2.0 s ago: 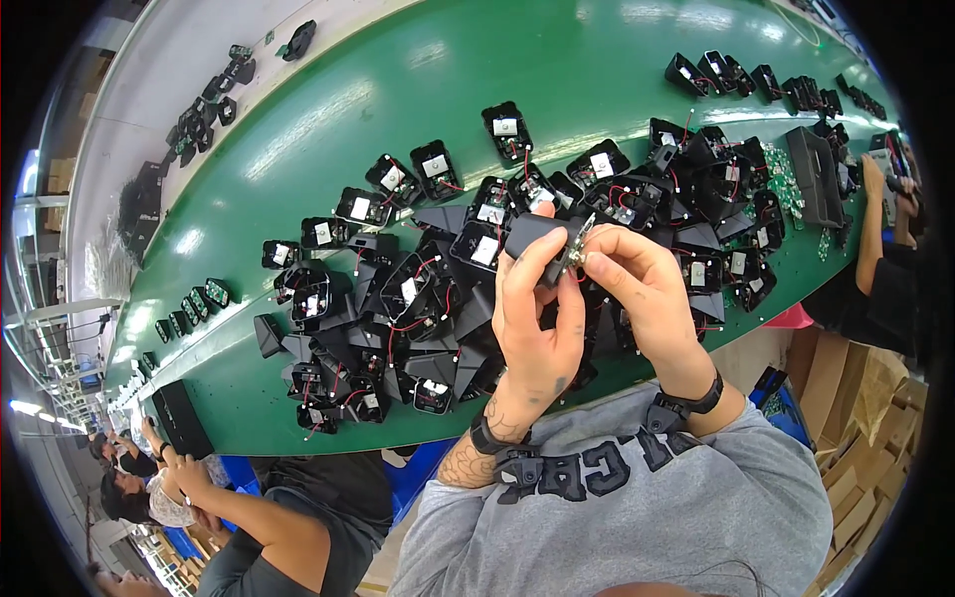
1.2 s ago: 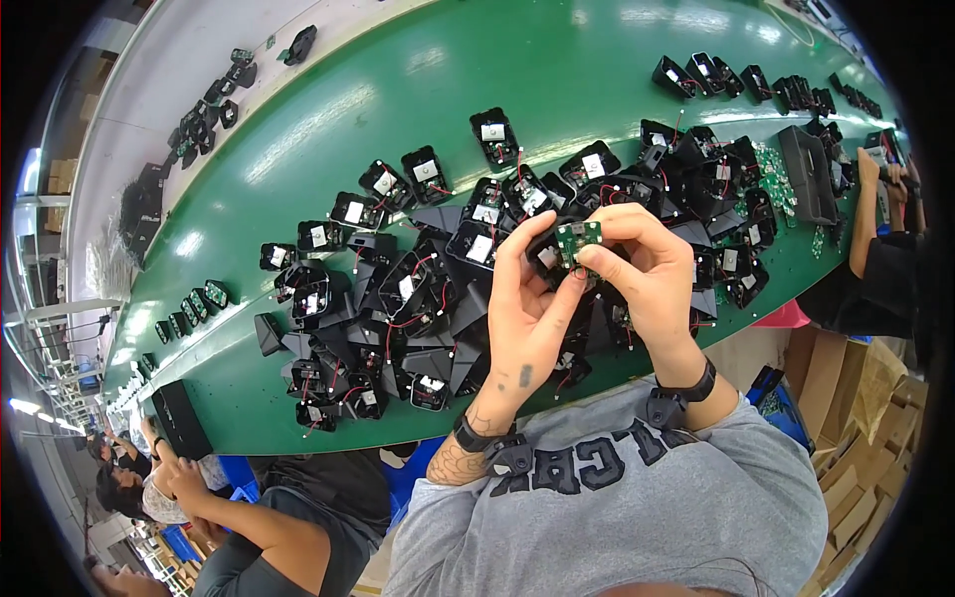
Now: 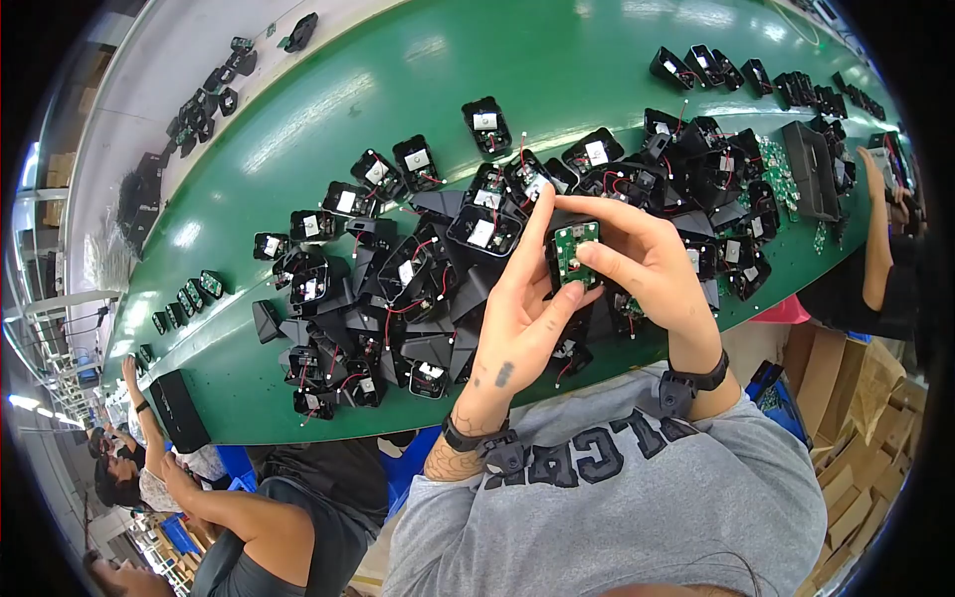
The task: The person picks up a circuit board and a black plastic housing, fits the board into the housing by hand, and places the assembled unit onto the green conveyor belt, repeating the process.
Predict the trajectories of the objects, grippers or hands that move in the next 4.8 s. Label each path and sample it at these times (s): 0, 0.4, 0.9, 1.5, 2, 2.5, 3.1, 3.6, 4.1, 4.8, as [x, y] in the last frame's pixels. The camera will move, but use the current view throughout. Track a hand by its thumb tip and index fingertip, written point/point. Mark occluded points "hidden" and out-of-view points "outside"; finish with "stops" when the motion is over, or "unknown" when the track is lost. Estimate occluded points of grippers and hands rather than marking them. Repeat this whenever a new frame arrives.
black plastic housing: [573, 254] [583, 252] [592, 245] [629, 232] [273, 267] [247, 255] [220, 284] stops
green circuit board: [576, 254] [587, 253] [594, 246] [638, 236] [269, 272] [245, 250] [219, 282] stops
black plastic housing: [270, 245] [270, 245] [270, 245] [270, 245] [270, 245] [270, 245] [226, 273] hidden [737, 257] [574, 239]
green circuit board: hidden hidden hidden hidden hidden hidden [786, 153] [603, 317] [566, 341] [648, 356]
left hand: [585, 285]/[536, 193] [590, 286]/[547, 189] [587, 281]/[542, 191] [573, 277]/[542, 199] [287, 291]/[243, 251] [225, 289]/[212, 278] [273, 231]/[263, 234] [316, 271]/[310, 251] [524, 279]/[499, 212] [571, 275]/[539, 197]
right hand: [582, 256]/[564, 201] [586, 254]/[572, 200] [594, 245]/[586, 198] [579, 258]/[572, 211] [802, 176]/[795, 176] [781, 172]/[785, 159] [797, 157]/[797, 133] [633, 301]/[603, 263] [580, 334]/[553, 306] [665, 351]/[641, 300]

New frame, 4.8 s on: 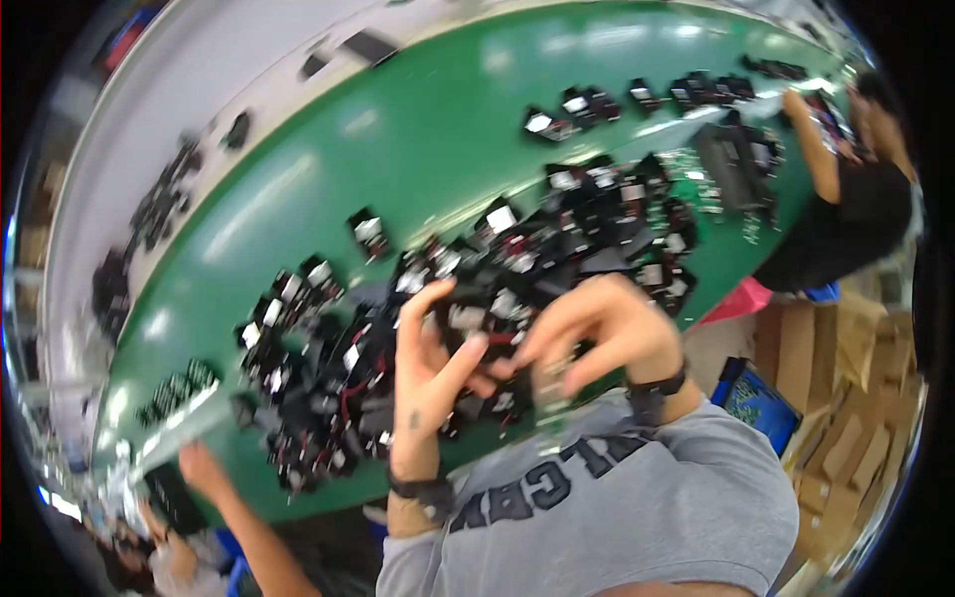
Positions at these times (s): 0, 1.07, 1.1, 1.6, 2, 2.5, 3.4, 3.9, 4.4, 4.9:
black plastic housing: [466, 318] [458, 331] [458, 331] [466, 333] [452, 318] [437, 304] [432, 311] [438, 322] [456, 302] [469, 310]
green circuit board: [551, 403] [553, 319] [553, 319] [545, 315] [496, 296] [492, 279] [507, 280] [516, 279] [510, 271] [509, 304]
left hand: [480, 344]/[443, 281] [482, 345]/[452, 285] [482, 345]/[452, 286] [489, 346]/[458, 288] [487, 332]/[443, 277] [474, 317]/[419, 274] [475, 320]/[436, 297] [485, 327]/[439, 313] [489, 317]/[434, 265] [480, 321]/[458, 266]
right hand: [567, 395]/[535, 356] [531, 287]/[521, 267] [531, 290]/[521, 270] [524, 292]/[518, 273] [513, 291]/[501, 265] [494, 294]/[480, 260] [489, 308]/[484, 314] [490, 317]/[485, 286] [503, 292]/[510, 279] [498, 314]/[506, 292]

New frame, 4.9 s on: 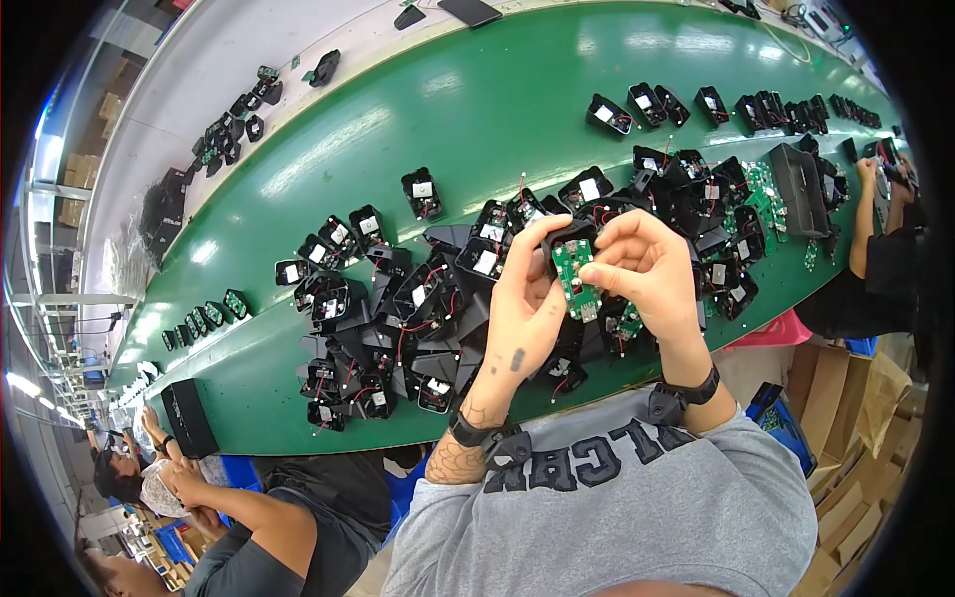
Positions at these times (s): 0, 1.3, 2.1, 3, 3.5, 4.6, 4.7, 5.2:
black plastic housing: [569, 257] [562, 264] [245, 301] stops
green circuit board: [576, 278] [527, 280] [244, 300] stops
black plastic housing: [293, 273] [293, 273] [293, 273] [271, 281] [177, 293] [504, 285] [514, 286] [531, 284]
green circuit board: hidden hidden hidden hidden [769, 177] [610, 268] [601, 275] [586, 275]
left hand: [568, 275]/[558, 217] [546, 284]/[529, 228] [262, 273]/[241, 271] [268, 272]/[263, 274] [195, 255]/[213, 228] [513, 308]/[484, 228] [522, 307]/[493, 230] [537, 306]/[511, 233]
right hand: [587, 271]/[598, 252] [591, 278]/[581, 224] [766, 188]/[775, 181] [799, 172]/[796, 164] [787, 178]/[785, 172] [607, 239]/[594, 224] [602, 242]/[585, 229] [593, 246]/[580, 228]

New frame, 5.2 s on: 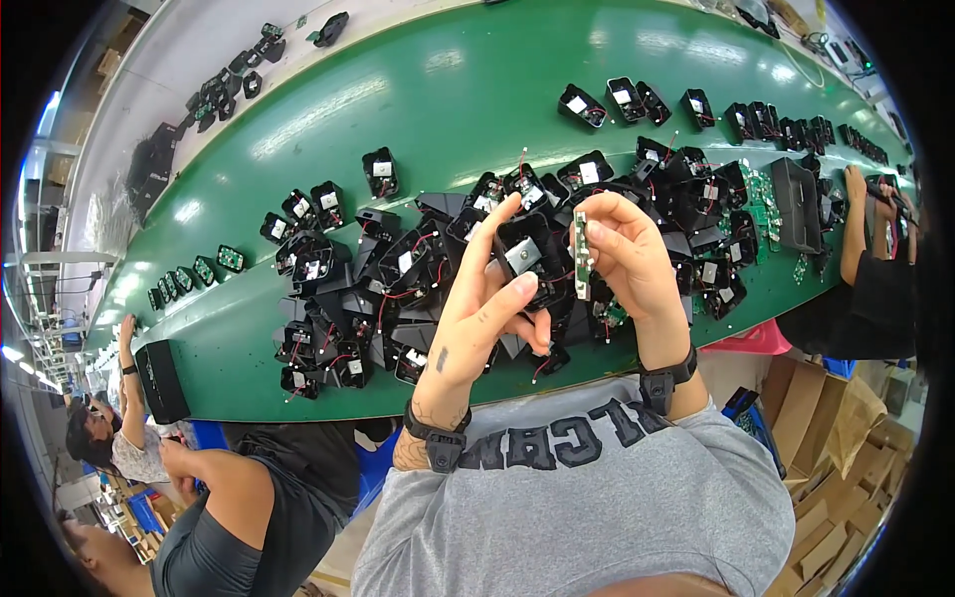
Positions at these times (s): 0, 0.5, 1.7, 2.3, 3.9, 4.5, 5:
black plastic housing: [527, 257] [521, 244] [512, 241] [531, 248] [566, 247] [583, 243] [510, 111]
green circuit board: [580, 255] [542, 244] [545, 228] [565, 236] [568, 249] [583, 243] [511, 110]
left hand: [531, 279]/[508, 204] [556, 282]/[512, 204] [544, 256]/[514, 214] [539, 274]/[549, 225] [571, 277]/[551, 196] [575, 268]/[576, 204] [503, 130]/[493, 89]
right hand: [591, 226]/[578, 208] [592, 234]/[585, 218] [556, 251]/[554, 247] [562, 253]/[570, 258] [569, 257]/[561, 203] [579, 256]/[576, 210] [759, 185]/[758, 177]

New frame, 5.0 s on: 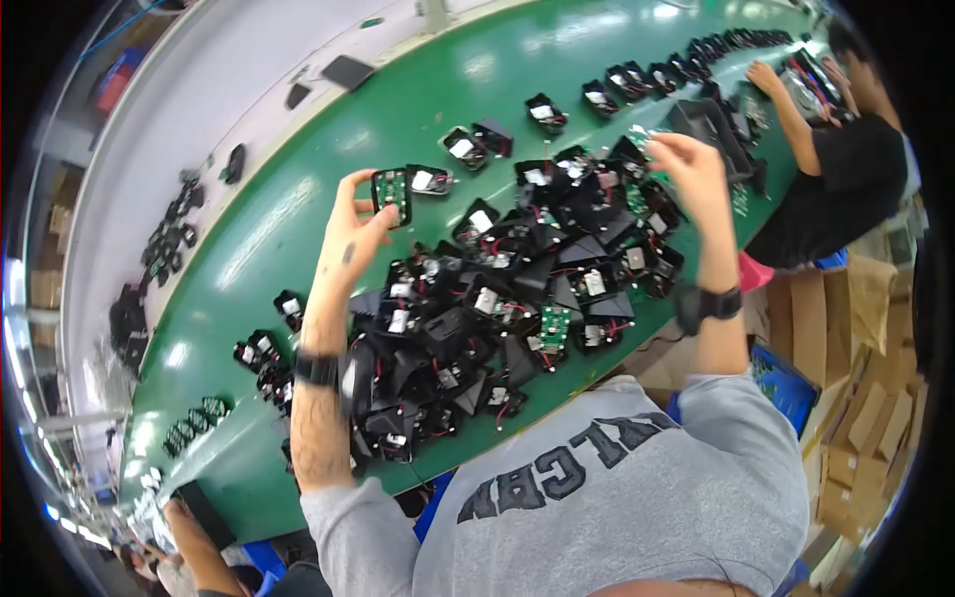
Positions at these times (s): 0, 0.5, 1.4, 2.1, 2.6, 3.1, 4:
black plastic housing: [391, 197] [343, 247] stops
green circuit board: [391, 196] [341, 246] stops
black plastic housing: [248, 355] [244, 356] [239, 357] [379, 396] [428, 340] [450, 325] [454, 321]
green circuit board: hidden hidden hidden hidden [658, 122] [521, 290] [477, 311]
left hand: [393, 216]/[374, 180] [269, 257]/[256, 259] [246, 340]/[239, 334] [361, 397]/[362, 366] [433, 358]/[408, 304] [472, 341]/[437, 283] [491, 339]/[437, 277]
right hand: [654, 148]/[654, 140] [678, 143]/[690, 137] [685, 140]/[692, 138] [680, 124]/[680, 116] [664, 122]/[666, 118] [527, 271]/[517, 276] [495, 305]/[488, 286]

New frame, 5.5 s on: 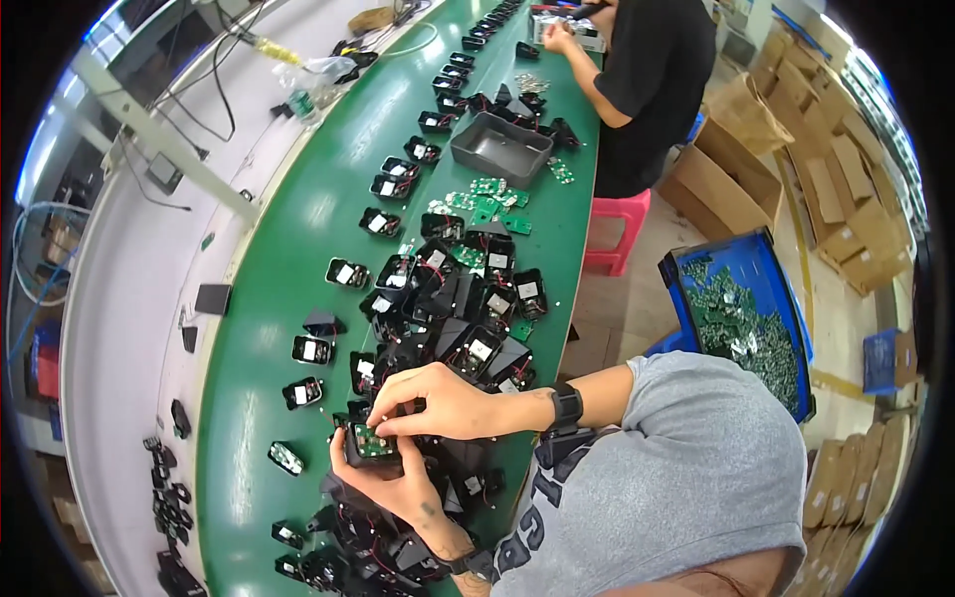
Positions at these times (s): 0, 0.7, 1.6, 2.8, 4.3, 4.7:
black plastic housing: [366, 443] [379, 438] [348, 427] [374, 444] [361, 478] [369, 460]
green circuit board: [373, 439] [384, 437] [353, 422] [382, 437] [377, 458] [369, 456]
left hand: [400, 434]/[338, 433] [417, 447]/[346, 419] [375, 425]/[322, 410] [399, 432]/[338, 433] [389, 460]/[337, 458] [391, 456]/[328, 447]
right hand: [387, 434]/[375, 422] [388, 427]/[381, 423] [377, 410]/[372, 402] [399, 425]/[407, 429] [385, 463]/[388, 461] [390, 454]/[366, 437]

